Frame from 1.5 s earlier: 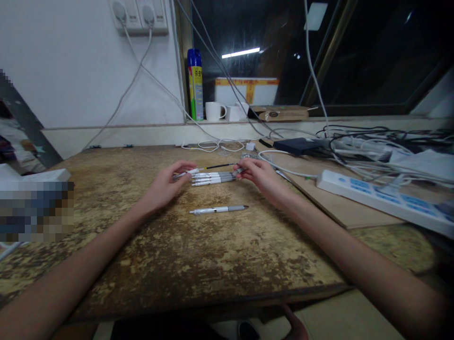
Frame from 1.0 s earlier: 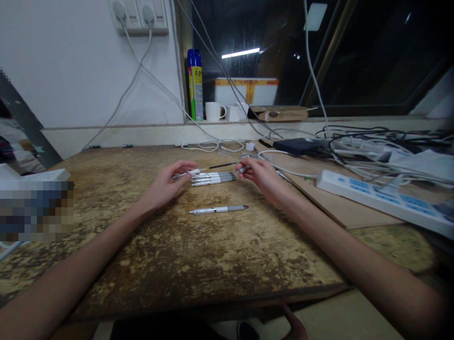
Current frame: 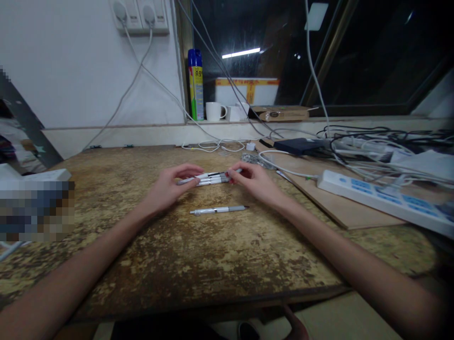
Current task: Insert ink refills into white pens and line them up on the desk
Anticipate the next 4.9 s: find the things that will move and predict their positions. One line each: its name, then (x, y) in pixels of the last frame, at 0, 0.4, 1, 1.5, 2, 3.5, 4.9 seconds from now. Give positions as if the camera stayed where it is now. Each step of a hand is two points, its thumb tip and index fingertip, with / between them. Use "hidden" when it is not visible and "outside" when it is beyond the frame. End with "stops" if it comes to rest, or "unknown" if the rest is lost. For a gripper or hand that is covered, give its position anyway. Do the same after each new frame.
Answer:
white pen: (193, 178) (195, 181) (195, 181) (196, 181) (197, 183) (194, 179) (205, 183)
grey pen grip section: (236, 172) (234, 173) (234, 175) (234, 176) (234, 176) (237, 167) (228, 177)
left hand: (202, 180)/(205, 174) (204, 182)/(208, 178) (204, 182)/(209, 179) (204, 185)/(209, 179) (206, 185)/(211, 180) (203, 179)/(206, 175) (210, 187)/(214, 182)
right hand: (228, 172)/(228, 179) (225, 176)/(225, 180) (226, 178)/(225, 184) (225, 180)/(225, 185) (225, 179)/(226, 185) (235, 168)/(231, 166) (221, 179)/(215, 180)

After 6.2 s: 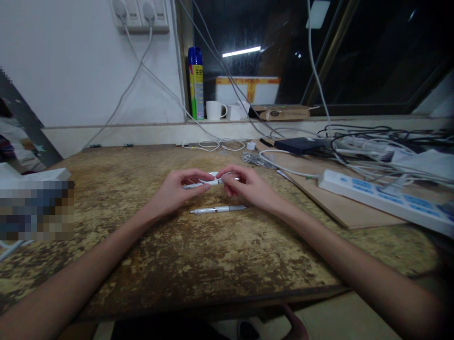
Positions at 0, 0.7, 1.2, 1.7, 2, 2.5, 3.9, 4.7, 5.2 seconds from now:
white pen: (207, 183) (208, 183) (207, 183) (202, 182) (215, 165) (246, 162) (250, 151) stops
left hand: (212, 187)/(215, 181) (211, 186)/(215, 182) (215, 186)/(212, 172) (207, 170)/(211, 181) (201, 163)/(210, 172) (189, 163)/(197, 169) (193, 167)/(201, 173) stops
right hand: (221, 179)/(217, 180) (219, 181)/(216, 180) (221, 178)/(215, 180) (213, 164)/(208, 163) (213, 138)/(210, 152) (265, 121)/(250, 150) (268, 116)/(256, 135) stops

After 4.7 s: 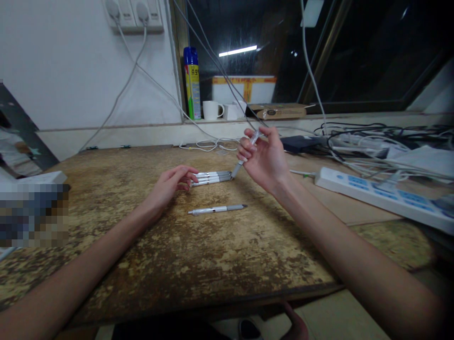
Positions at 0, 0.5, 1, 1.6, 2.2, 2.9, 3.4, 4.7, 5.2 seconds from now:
white pen: (246, 152) (246, 152) (247, 152) (237, 154) (210, 177) (212, 202) (212, 206) stops
left hand: (191, 168)/(198, 175) (191, 168)/(198, 175) (192, 168)/(199, 175) (193, 169)/(199, 172) (204, 179)/(205, 179) (199, 206)/(201, 206) (199, 208)/(202, 210) (192, 189)/(193, 188) (205, 185)/(204, 185)
right hand: (263, 115)/(251, 133) (265, 113)/(251, 134) (265, 114)/(251, 134) (234, 137)/(235, 143) (212, 177)/(210, 182) (221, 206)/(219, 206) (221, 206)/(219, 207) (234, 181)/(232, 180) (223, 178)/(224, 180)

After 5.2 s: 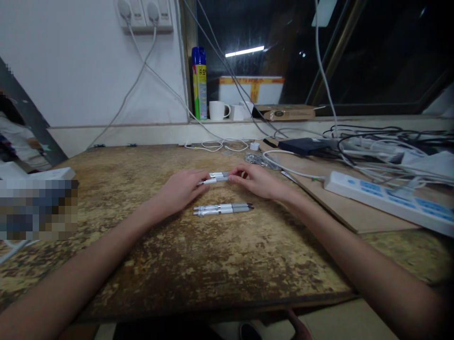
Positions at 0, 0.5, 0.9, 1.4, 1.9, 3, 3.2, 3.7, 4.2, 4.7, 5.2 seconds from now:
white pen: (215, 179) (218, 177) (217, 174) (218, 175) (217, 180) (215, 179) (215, 180) (214, 179) (213, 179) (210, 179) (202, 178)
left hand: (210, 185)/(210, 185) (213, 181)/(210, 183) (210, 182)/(205, 188) (211, 178)/(208, 190) (211, 181)/(210, 188) (211, 179)/(214, 184) (211, 180)/(214, 185) (210, 179)/(209, 189) (211, 176)/(211, 189) (211, 176)/(211, 190) (208, 179)/(217, 174)
right hand: (229, 178)/(230, 181) (230, 182)/(227, 183) (236, 185)/(229, 183) (234, 178)/(228, 179) (220, 183)/(220, 182) (218, 179)/(219, 178) (220, 176)/(219, 178) (220, 180)/(219, 178) (222, 179)/(220, 177) (225, 176)/(223, 172) (234, 166)/(230, 165)

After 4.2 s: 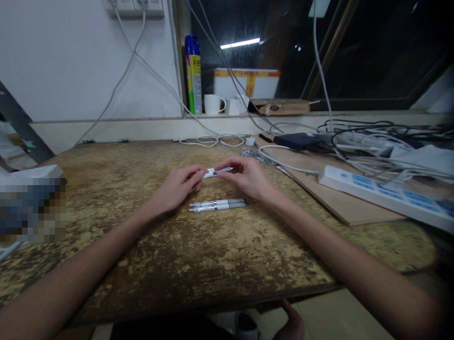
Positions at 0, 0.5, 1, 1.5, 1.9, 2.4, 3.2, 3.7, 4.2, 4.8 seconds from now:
white pen: (209, 175) (206, 175) (197, 174) (197, 172) (187, 166) (191, 171) stops
thin black ink refill: hidden (216, 170) (214, 168) (214, 170) (218, 157) (216, 154) (214, 154) (217, 151) stops
grey pen grip section: hidden (227, 165) (233, 161) (236, 162) (238, 163) (238, 157) (239, 154) (240, 161) stops
left hand: (206, 172)/(206, 185) (206, 172)/(207, 186) (203, 175)/(213, 170) (202, 174)/(212, 171) (194, 166)/(198, 157) (197, 172)/(200, 170) (196, 174)/(200, 170) (196, 175)/(201, 172) stops
right hand: (217, 175)/(215, 173) (220, 172)/(219, 168) (230, 162)/(226, 160) (221, 167)/(221, 176) (235, 152)/(234, 162) (234, 155)/(233, 156) (232, 154)/(231, 153) (237, 145)/(235, 160) (239, 144)/(237, 164) (238, 145)/(238, 163)

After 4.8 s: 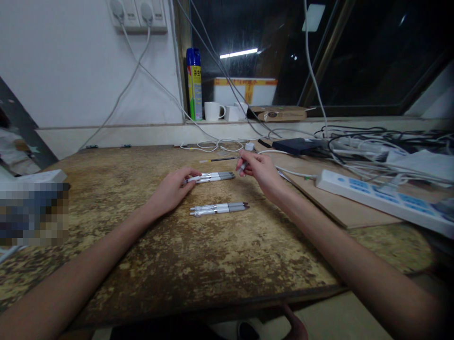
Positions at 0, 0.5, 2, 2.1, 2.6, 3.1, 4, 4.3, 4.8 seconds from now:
white pen: (193, 178) (193, 178) (194, 178) (193, 178) (193, 169) (193, 168) (195, 178) stops
thin black ink refill: (219, 160) (215, 156) (213, 160) (213, 160) (221, 156) (220, 162) (215, 173) (213, 169) (215, 169)
grey pen grip section: (243, 166) (239, 163) (239, 162) (239, 162) (243, 169) (244, 171) (229, 179) (235, 166) (234, 164)
left hand: (198, 181)/(202, 178) (197, 181)/(202, 178) (198, 181)/(202, 179) (198, 181)/(202, 179) (197, 171)/(202, 166) (199, 169)/(201, 165) (206, 178)/(208, 175) stops
right hand: (238, 150)/(237, 167) (230, 160)/(230, 161) (229, 162)/(229, 160) (229, 161)/(229, 160) (237, 152)/(237, 167) (236, 153)/(238, 171) (224, 167)/(223, 180) (235, 164)/(229, 163) (231, 163)/(229, 161)

